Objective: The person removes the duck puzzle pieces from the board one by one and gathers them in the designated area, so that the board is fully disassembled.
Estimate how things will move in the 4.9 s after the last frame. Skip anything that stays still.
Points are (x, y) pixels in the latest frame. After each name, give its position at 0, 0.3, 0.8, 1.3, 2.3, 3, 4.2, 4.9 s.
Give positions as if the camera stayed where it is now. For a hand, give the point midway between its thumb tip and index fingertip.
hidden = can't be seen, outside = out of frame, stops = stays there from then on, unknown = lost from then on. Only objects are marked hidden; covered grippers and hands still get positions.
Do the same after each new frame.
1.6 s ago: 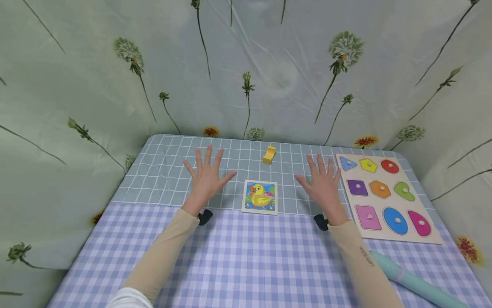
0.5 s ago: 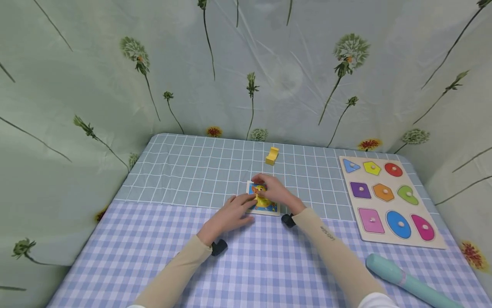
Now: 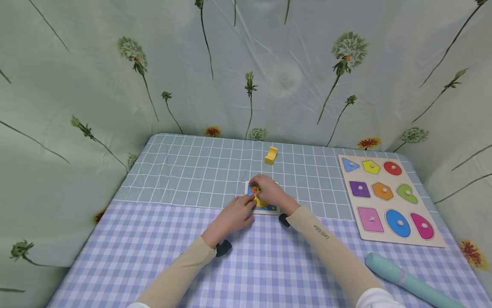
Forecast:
blue puzzle piece with orange duck beak: (254, 189) (253, 188) (253, 188) (253, 188) (264, 183) (286, 184) stops
yellow duck head puzzle piece: (261, 189) (261, 189) (261, 189) (261, 189) (261, 189) (261, 189) (263, 188) (284, 180)
right hand: (252, 189) (250, 188) (252, 188) (251, 189) (259, 178) (284, 182) (259, 189) (285, 176)

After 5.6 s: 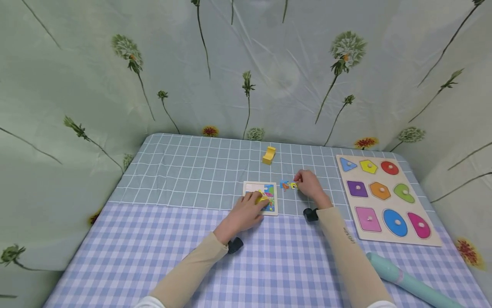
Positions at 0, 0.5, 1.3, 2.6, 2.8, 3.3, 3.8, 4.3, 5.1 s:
blue sky corner puzzle piece: (269, 189) (269, 189) (270, 187) (304, 187) stops
puzzle piece with duck tail and pink flowers: (270, 198) (270, 198) (270, 198) (270, 198) (270, 198) (271, 197) (272, 195) (302, 196) (305, 196)
right hand: (298, 183) (272, 187) (267, 187) (309, 184) (306, 183) (270, 196) (269, 196) (303, 193) (305, 193)

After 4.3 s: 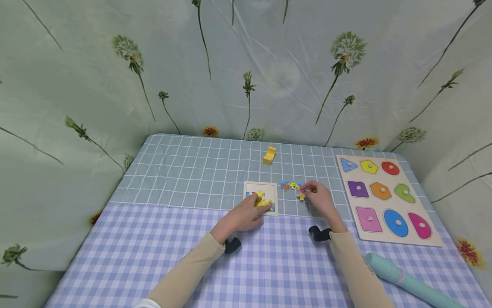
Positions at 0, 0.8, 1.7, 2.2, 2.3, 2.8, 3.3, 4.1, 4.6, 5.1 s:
yellow duck body puzzle piece: (261, 196) (261, 196) (260, 197) (285, 195) (292, 195) (296, 197) stops
blue and yellow duck breast puzzle piece: (248, 194) (248, 194) (248, 194) (248, 194) (248, 194) (248, 194) (248, 194) (248, 194) (254, 196) (285, 194)
left hand: (265, 213) (261, 213) (256, 214) (256, 214) (256, 214) (256, 213) (253, 213) (245, 213) stops
right hand: (303, 193) (305, 193) (260, 193) (286, 189) (292, 191) (299, 193) (297, 193) (252, 197) (253, 194) (286, 189)

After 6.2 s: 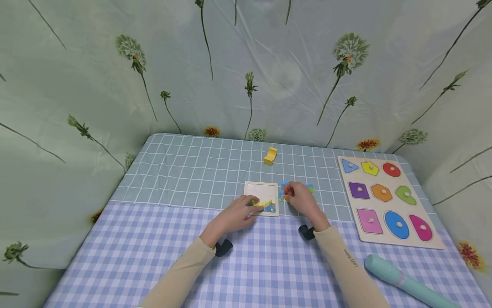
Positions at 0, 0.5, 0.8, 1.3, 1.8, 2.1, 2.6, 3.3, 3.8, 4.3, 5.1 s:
blue water corner puzzle piece: (271, 208) (269, 207) (269, 207) (301, 207) (311, 208) stops
duck belly and water puzzle piece: (262, 205) (262, 205) (262, 205) (262, 205) (262, 205) (262, 205) (262, 205) (262, 206) (295, 207) (297, 210) (298, 210)
left hand: (257, 214) (257, 215) (257, 215) (258, 215) (258, 214) (251, 215) (247, 216) (248, 216) (248, 216) (247, 216) (240, 219)
right hand: (283, 196) (268, 207) (267, 206) (302, 202) (314, 209) (311, 207) (264, 206) (264, 205) (296, 207) (299, 209) (250, 204)

